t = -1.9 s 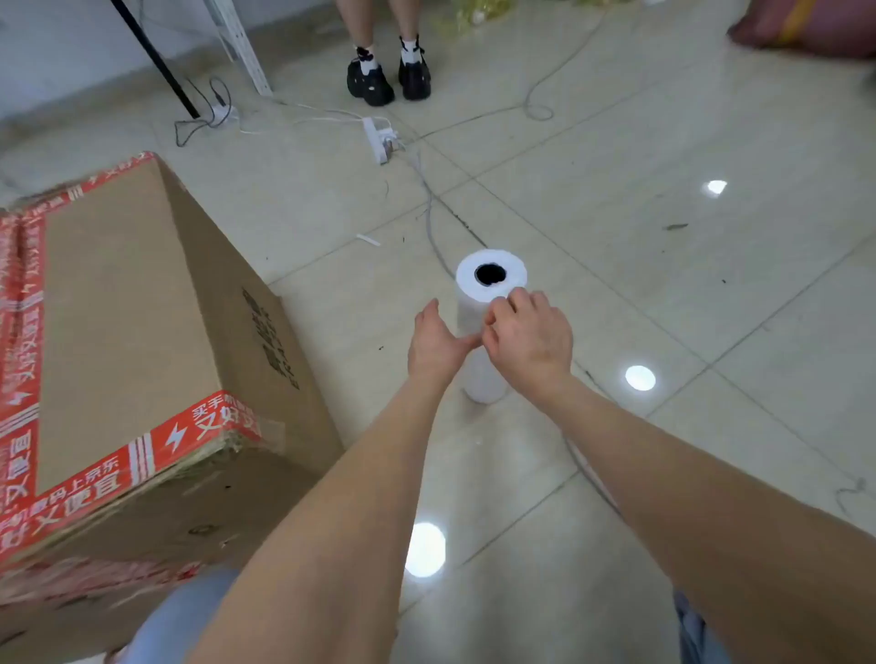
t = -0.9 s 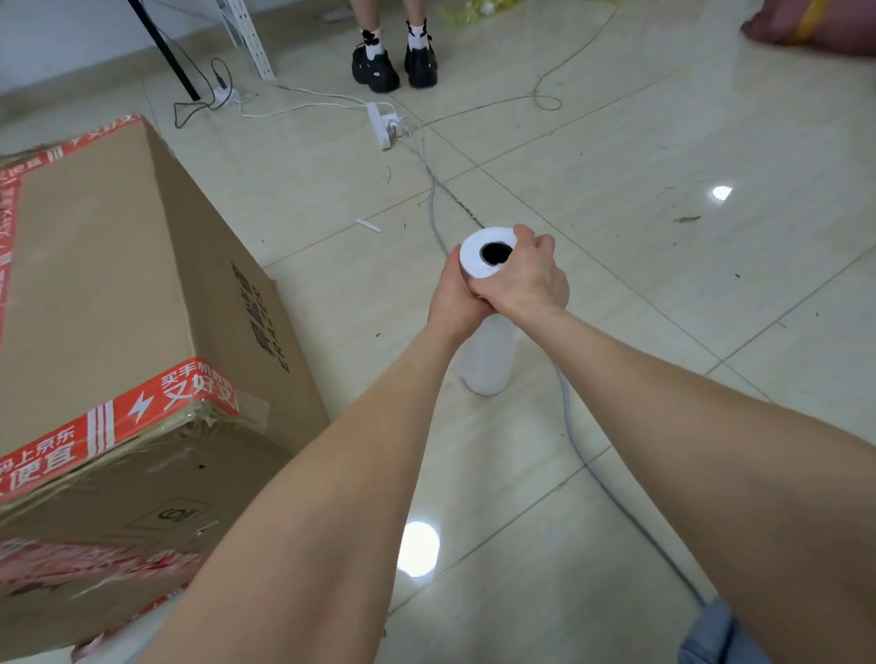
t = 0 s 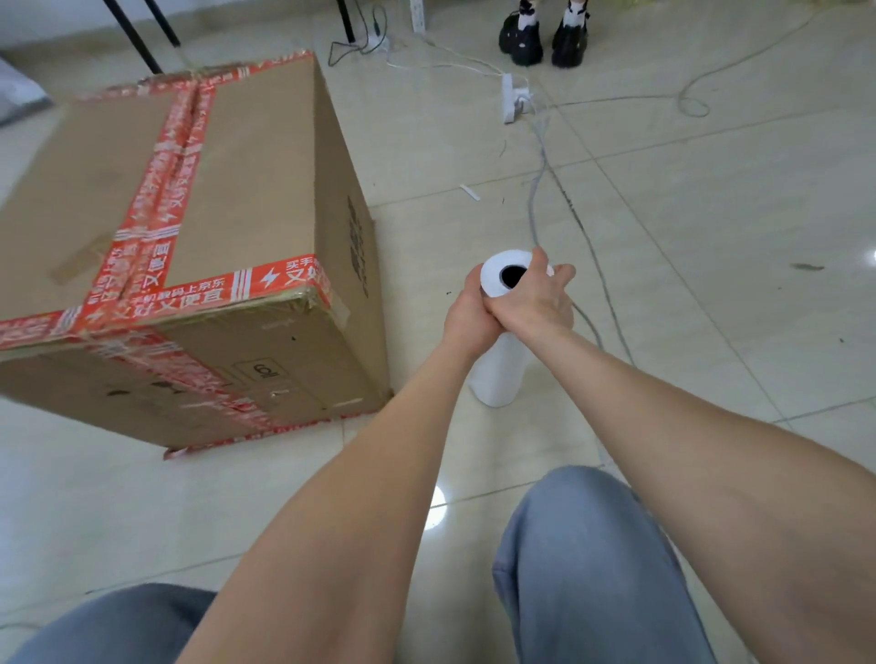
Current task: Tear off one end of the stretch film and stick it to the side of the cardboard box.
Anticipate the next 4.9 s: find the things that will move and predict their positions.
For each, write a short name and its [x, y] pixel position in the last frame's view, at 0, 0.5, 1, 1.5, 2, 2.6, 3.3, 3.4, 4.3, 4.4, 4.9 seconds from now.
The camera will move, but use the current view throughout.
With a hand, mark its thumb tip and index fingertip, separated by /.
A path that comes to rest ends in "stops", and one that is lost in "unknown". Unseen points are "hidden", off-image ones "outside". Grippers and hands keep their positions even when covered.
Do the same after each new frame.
white roll of stretch film: [504, 335] [481, 350] [467, 349] [459, 376] [457, 380] [455, 387] [467, 380] stops
left hand: [518, 303]/[497, 268] [499, 334]/[490, 287] [476, 361]/[464, 315] [456, 353]/[450, 329] [434, 352]/[436, 350] [442, 357]/[438, 364] [459, 361]/[461, 364] [451, 357]/[451, 368] [404, 341]/[410, 351] [399, 340]/[404, 345] [386, 340]/[396, 349]
right hand: [486, 295]/[536, 250] [463, 310]/[522, 268] [450, 347]/[505, 291] [440, 335]/[503, 288] [469, 350]/[483, 315] [462, 346]/[481, 324] [462, 334]/[483, 311] [459, 335]/[482, 316] [420, 335]/[422, 334] [413, 328]/[417, 329] [408, 324]/[416, 298]

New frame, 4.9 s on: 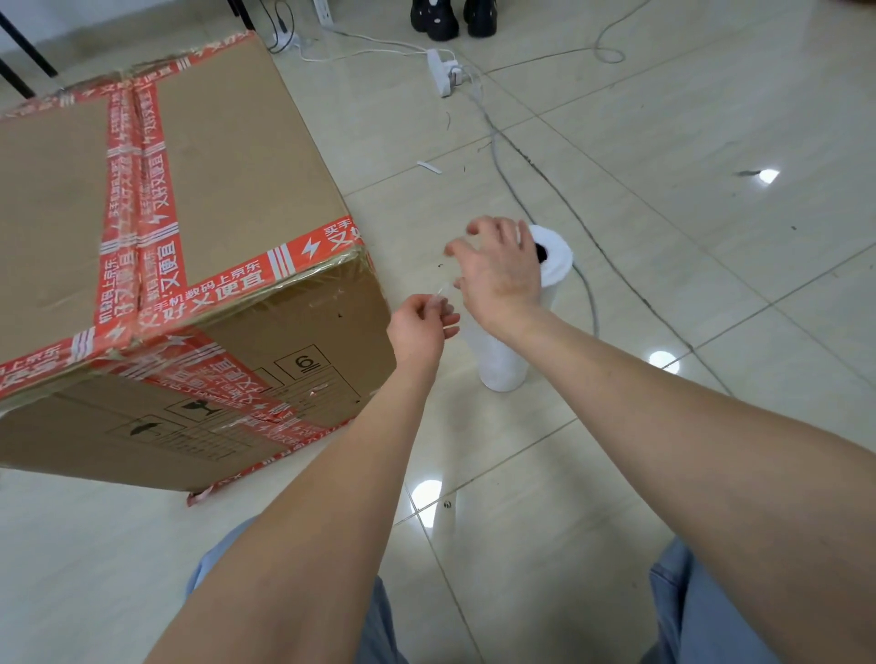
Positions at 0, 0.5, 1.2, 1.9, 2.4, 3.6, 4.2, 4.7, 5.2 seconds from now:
white roll of stretch film: [517, 323] [514, 318] [532, 316] [534, 322] [537, 314] [533, 325] [524, 320] [531, 321] [531, 307]
left hand: [428, 299]/[441, 306] [419, 307]/[433, 304] [423, 308]/[446, 311] [415, 298]/[439, 304] [386, 320]/[405, 336] [410, 311]/[421, 315] [360, 325]/[365, 324] [354, 334]/[368, 350] [321, 327]/[331, 335]
right hand: [455, 274]/[454, 247] [518, 291]/[500, 226] [525, 301]/[514, 227] [517, 307]/[528, 224] [409, 331]/[394, 307] [438, 292]/[426, 242] [504, 301]/[507, 228] [430, 312]/[437, 245] [385, 298]/[379, 307]

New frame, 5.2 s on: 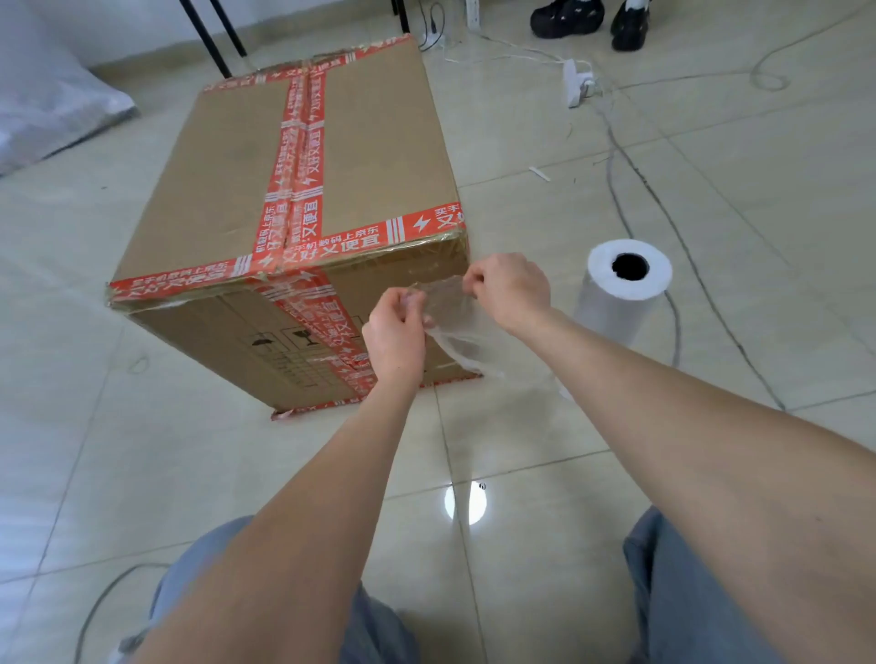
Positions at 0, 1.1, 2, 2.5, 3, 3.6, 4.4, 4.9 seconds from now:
left hand: [414, 291]/[420, 299] [374, 270]/[368, 284] [436, 330]/[461, 318] [419, 336]/[458, 326] [426, 367]/[431, 363] [454, 380]/[481, 371] [444, 375]/[474, 365] [445, 385]/[472, 379]
right hand: [471, 279]/[465, 286] [440, 255]/[473, 248] [488, 259]/[495, 236] [485, 343]/[477, 330] [499, 366]/[492, 330] [494, 381]/[502, 338] [487, 390]/[506, 351] [482, 384]/[506, 348]

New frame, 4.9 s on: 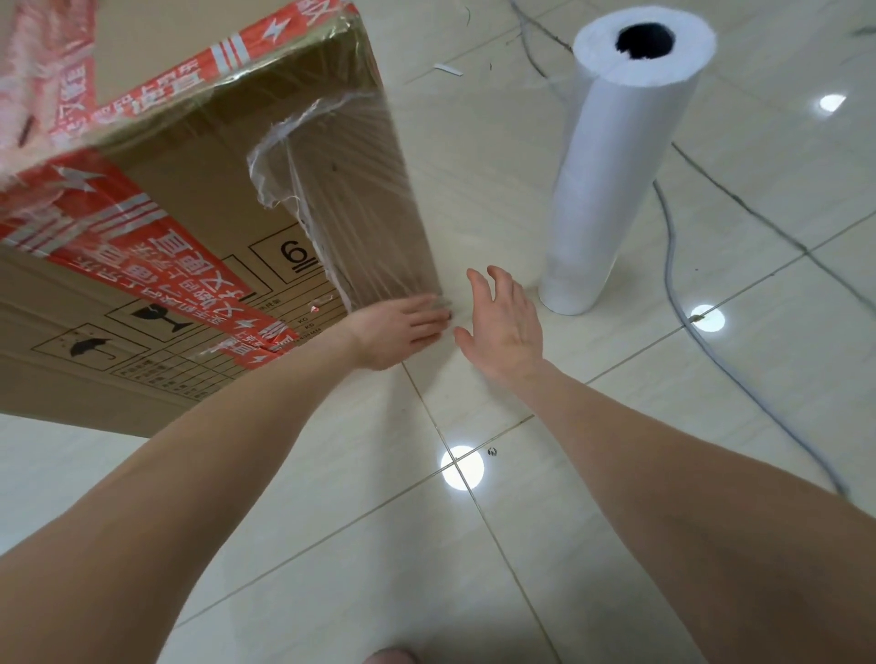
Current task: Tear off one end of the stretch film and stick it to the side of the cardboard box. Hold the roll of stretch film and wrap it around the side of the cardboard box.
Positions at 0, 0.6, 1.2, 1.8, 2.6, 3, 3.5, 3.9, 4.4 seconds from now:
left hand: [407, 339]/[440, 322] [386, 327]/[425, 304] [401, 326]/[441, 298] [387, 231]/[436, 165] [370, 201]/[431, 132] [367, 199]/[426, 133] [455, 74]/[448, 60] outside outside
right hand: [457, 320]/[474, 262] [458, 316]/[471, 259] [460, 306]/[473, 248] [443, 223]/[460, 134] [437, 177]/[455, 78] [445, 181]/[466, 84] [515, 121]/[519, 50] outside outside

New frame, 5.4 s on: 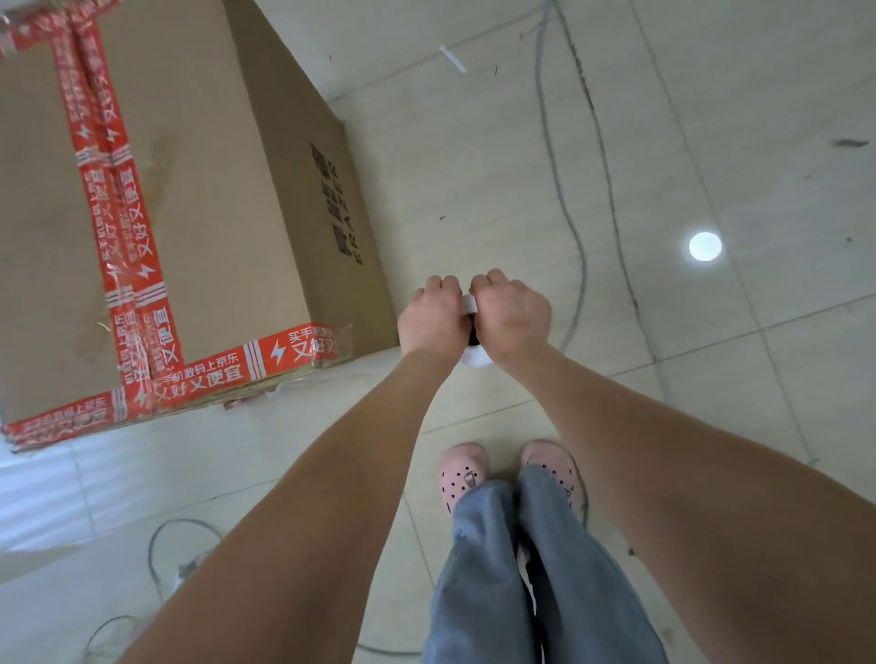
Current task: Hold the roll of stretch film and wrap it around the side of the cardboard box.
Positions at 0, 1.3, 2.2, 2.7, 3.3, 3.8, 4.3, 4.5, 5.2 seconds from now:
white roll of stretch film: [474, 335] [406, 227] [396, 168] [386, 145] [376, 131] [359, 93] [353, 65] [345, 59] [340, 31]
left hand: [452, 307]/[450, 296] [374, 188]/[379, 180] [366, 140]/[356, 130] [347, 114]/[347, 98] [338, 89]/[350, 80] [330, 62]/[317, 59] [317, 23]/[313, 23] [310, 16]/[300, 12] outside
right hand: [486, 309]/[483, 295] [405, 178]/[404, 179] [394, 124]/[384, 103] [389, 99]/[388, 94] [373, 100]/[377, 97] [354, 34]/[352, 17] outside/[332, 2] outside outside

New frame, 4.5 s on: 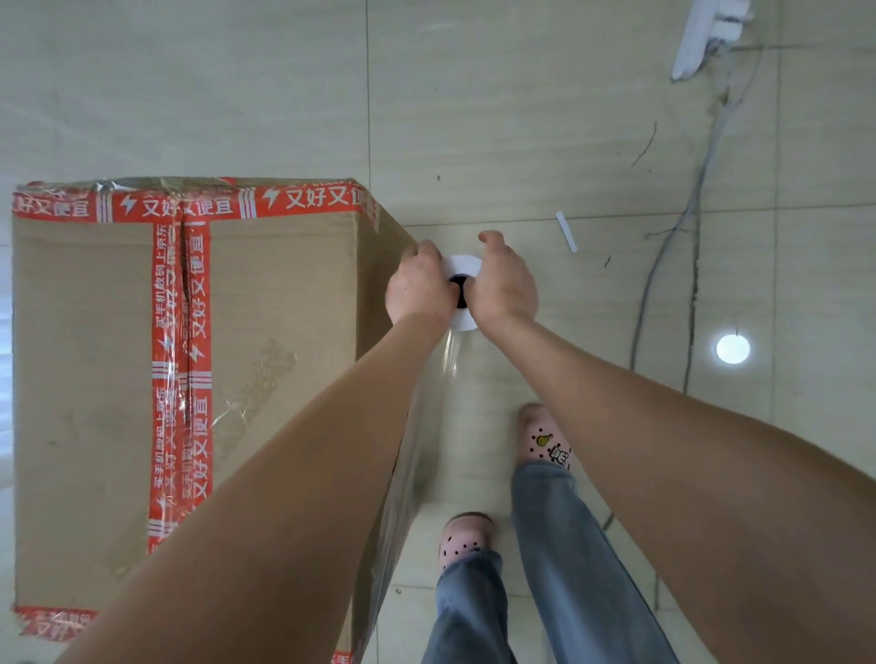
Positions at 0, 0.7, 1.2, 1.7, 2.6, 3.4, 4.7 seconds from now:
white roll of stretch film: [461, 293] [466, 250] [455, 228] [456, 209] [419, 164] [388, 118] [282, 110]
left hand: [442, 279]/[432, 261] [454, 238]/[443, 215] [436, 202]/[431, 191] [435, 185]/[444, 166] [396, 143]/[402, 124] [360, 102]/[354, 91] [260, 107]/[250, 115]
right hand: [481, 274]/[487, 238] [485, 229]/[472, 201] [463, 201]/[453, 187] [468, 197]/[470, 180] [428, 147]/[438, 140] [393, 93]/[395, 88] [264, 82]/[248, 93]

